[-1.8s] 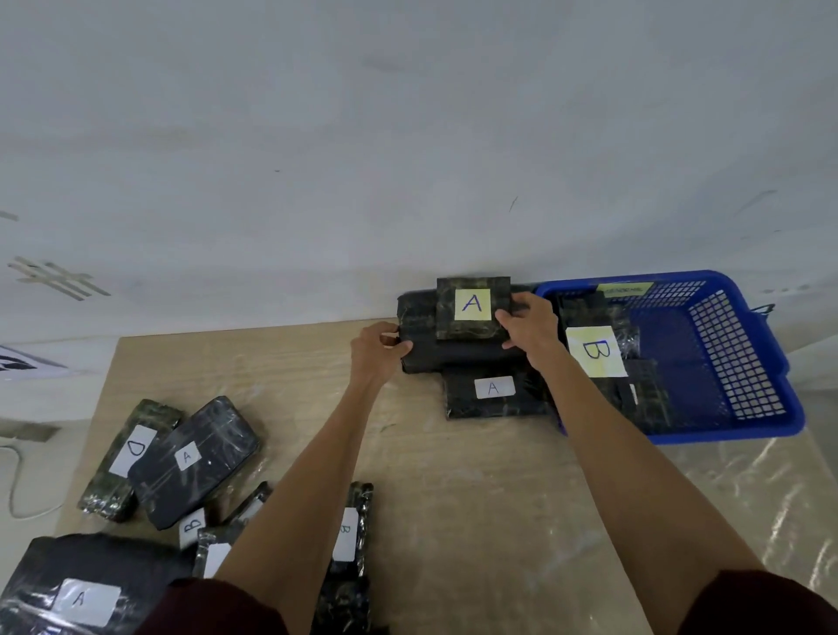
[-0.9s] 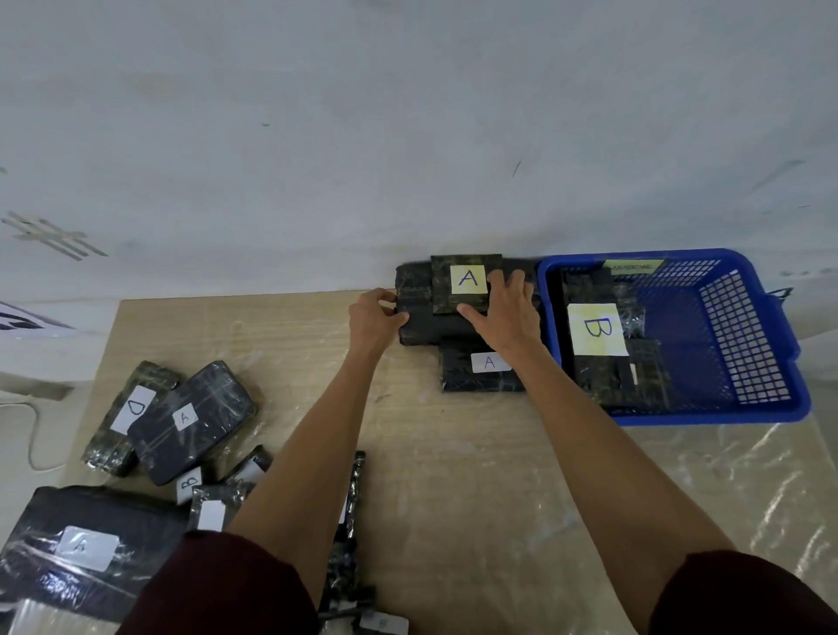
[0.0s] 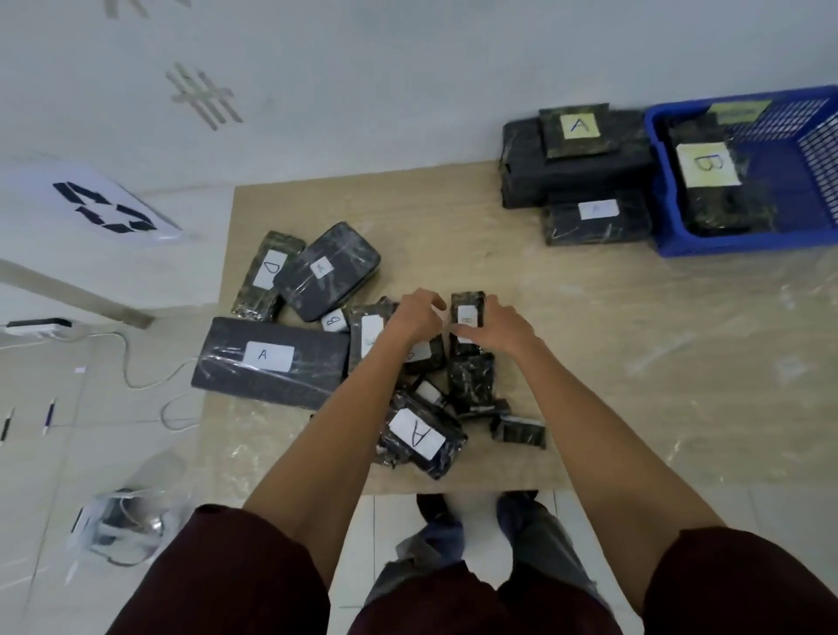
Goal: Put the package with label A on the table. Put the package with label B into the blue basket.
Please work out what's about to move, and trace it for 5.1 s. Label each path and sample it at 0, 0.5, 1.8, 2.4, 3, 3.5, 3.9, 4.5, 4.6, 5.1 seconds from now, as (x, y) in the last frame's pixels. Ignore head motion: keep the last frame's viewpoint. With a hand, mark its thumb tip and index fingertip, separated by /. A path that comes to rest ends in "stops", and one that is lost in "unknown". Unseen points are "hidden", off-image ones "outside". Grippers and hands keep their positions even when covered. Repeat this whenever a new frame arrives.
slim black package with white B label: (467, 322) (478, 297) (588, 200) (666, 152) (649, 118) (627, 126) (633, 120) (636, 108) (637, 105) (624, 107)
left hand: (436, 317)/(442, 306) (437, 303)/(437, 284) (570, 204)/(556, 177) (646, 158)/(632, 130) (629, 127)/(620, 89) (613, 114)/(599, 107) (619, 115)/(607, 105) (617, 105)/(609, 93) (618, 104)/(610, 90) (623, 105)/(622, 59)
right hand: (449, 329)/(487, 302) (482, 321)/(490, 288) (605, 201)/(613, 175) (682, 153)/(688, 123) (670, 115)/(678, 78) (651, 115)/(664, 113) (650, 110)/(655, 105) (656, 99)/(658, 94) (658, 96)/(661, 87) (658, 92)/(639, 94)

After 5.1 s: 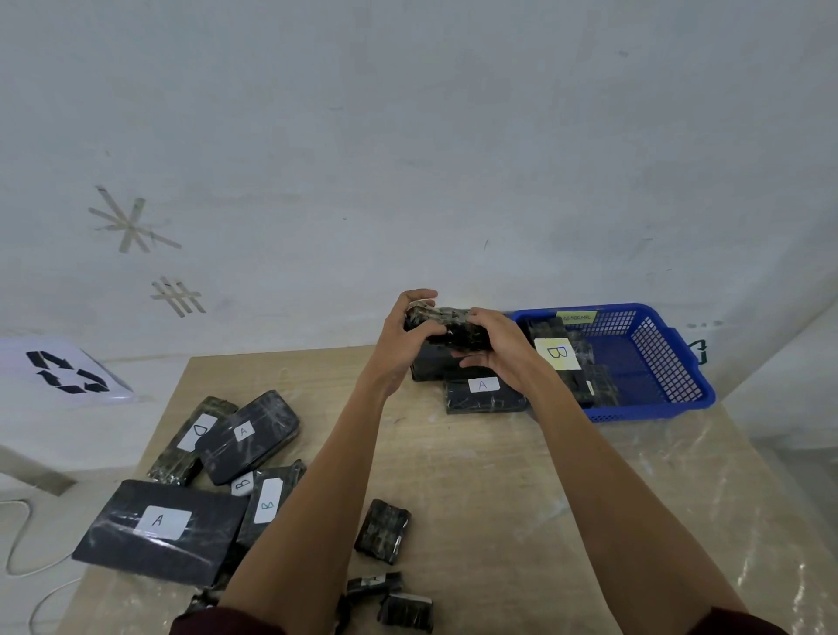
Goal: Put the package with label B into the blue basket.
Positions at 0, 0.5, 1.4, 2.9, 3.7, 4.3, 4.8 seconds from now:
left hand: (441, 326)/(438, 300) (435, 322)/(431, 315) (430, 322)/(433, 304) (434, 317)/(431, 314) (437, 313)/(433, 309) (435, 315)/(433, 309) (431, 318)/(427, 315)
right hand: (467, 318)/(463, 316) (456, 325)/(459, 310) (457, 314)/(462, 297) (458, 317)/(457, 310) (460, 314)/(462, 301) (458, 314)/(466, 302) (454, 314)/(458, 303)

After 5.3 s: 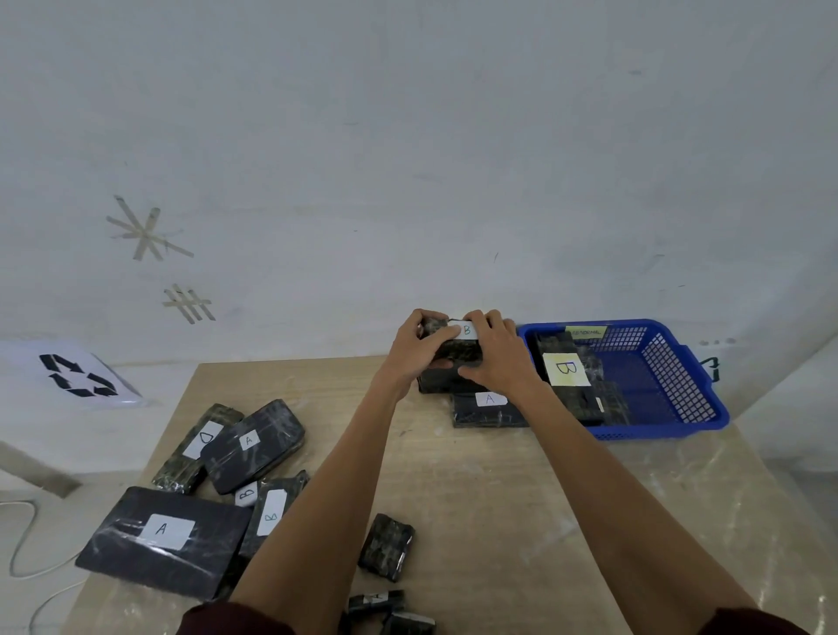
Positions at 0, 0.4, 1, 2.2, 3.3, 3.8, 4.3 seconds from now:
slim black package with white B label: (454, 338) (459, 338) (476, 341) (463, 333) (459, 338) (460, 336) (465, 332)
left hand: (457, 327)/(448, 321) (446, 330)/(463, 318) (470, 332)/(482, 316) (432, 333)/(434, 325) (440, 332)/(457, 332) (438, 328)/(453, 331) (435, 328)/(435, 326)
right hand: (461, 369)/(468, 322) (458, 369)/(464, 332) (463, 371)/(475, 333) (461, 338)/(477, 301) (478, 326)/(453, 309) (478, 321)/(455, 307) (485, 323)/(480, 300)

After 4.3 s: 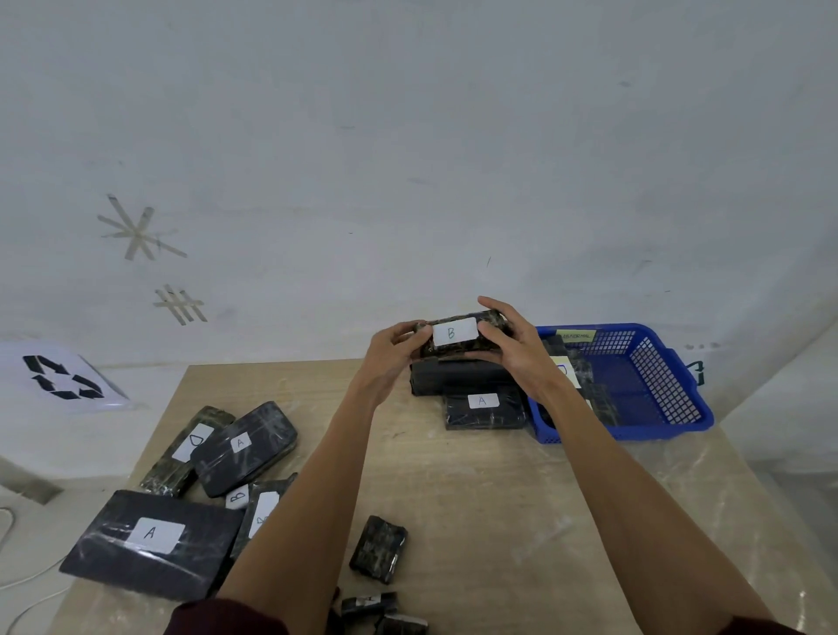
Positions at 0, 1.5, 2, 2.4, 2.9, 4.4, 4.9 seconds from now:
slim black package with white B label: (460, 334) (601, 357) (594, 364) (592, 362) (596, 357) (612, 357) (612, 357)
thick black package with white B label: (264, 511) hidden hidden hidden hidden (228, 533) (256, 530)
left hand: (429, 330)/(429, 328) (527, 365)/(519, 366) (521, 371)/(518, 364) (522, 370)/(520, 363) (525, 367)/(528, 363) (234, 512)/(252, 499) (269, 500)/(281, 489)
right hand: (479, 325)/(474, 302) (633, 363)/(625, 336) (637, 372)/(622, 349) (629, 377)/(612, 346) (611, 367)/(609, 346) (279, 499)/(306, 489) (312, 504)/(330, 511)

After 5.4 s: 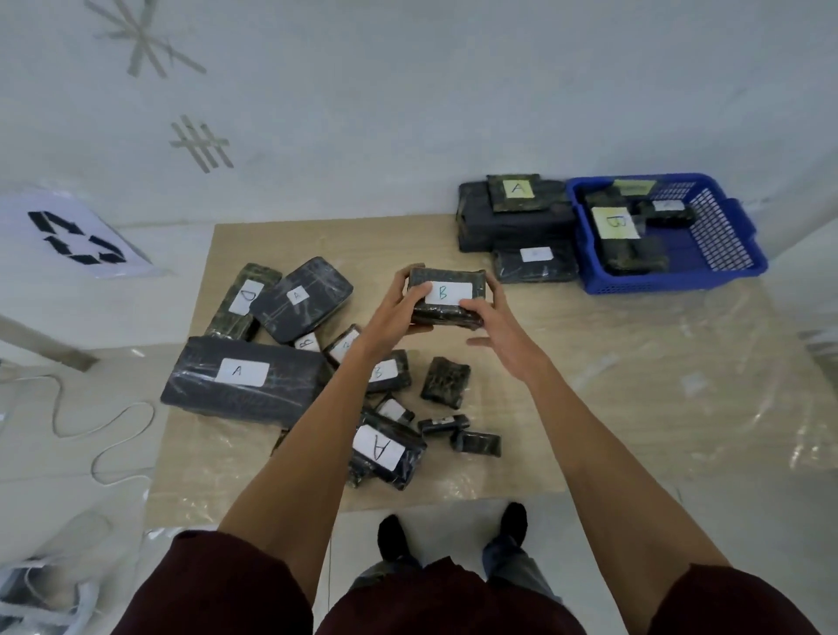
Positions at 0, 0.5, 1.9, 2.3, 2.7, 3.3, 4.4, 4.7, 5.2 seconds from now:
thick black package with white B label: (446, 296) (527, 250) (534, 231) (532, 223) (530, 214) (535, 208) (538, 212) (537, 207) (540, 203)
left hand: (429, 284)/(428, 271) (509, 242)/(504, 230) (521, 233)/(515, 197) (518, 210)/(505, 202) (518, 207)/(510, 203) (524, 197)/(516, 195) (526, 191)/(508, 163) (526, 189)/(515, 190) (530, 190)/(520, 188)
right hand: (459, 299)/(476, 272) (539, 243)/(539, 220) (550, 206)/(522, 237) (550, 217)/(552, 195) (542, 209)/(550, 189) (551, 201)/(557, 183) (561, 197)/(560, 186) (551, 192)/(561, 176) (555, 190)/(565, 170)

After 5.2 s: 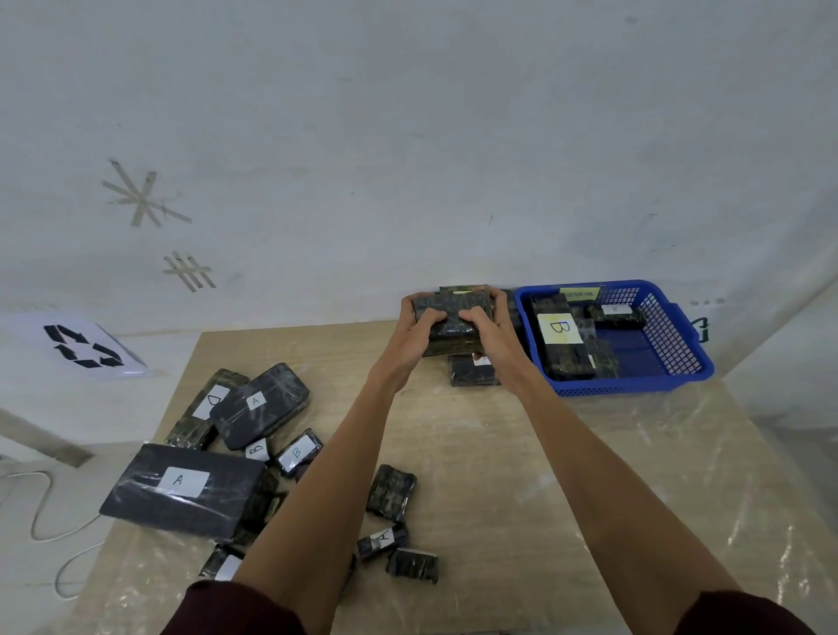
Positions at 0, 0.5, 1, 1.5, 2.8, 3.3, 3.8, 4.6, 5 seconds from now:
left hand: (439, 312)/(433, 309) (437, 316)/(433, 302) (444, 336)/(444, 300) (440, 312)/(431, 299) (451, 325)/(435, 306) (453, 316)/(446, 302) (452, 310)/(442, 304) (446, 311)/(433, 305) (419, 312)/(425, 317)
right hand: (461, 312)/(475, 293) (460, 309)/(471, 294) (469, 311)/(453, 325) (469, 312)/(475, 295) (447, 364)/(449, 307) (452, 357)/(468, 305) (447, 355)/(464, 302) (441, 358)/(458, 303) (451, 314)/(465, 301)

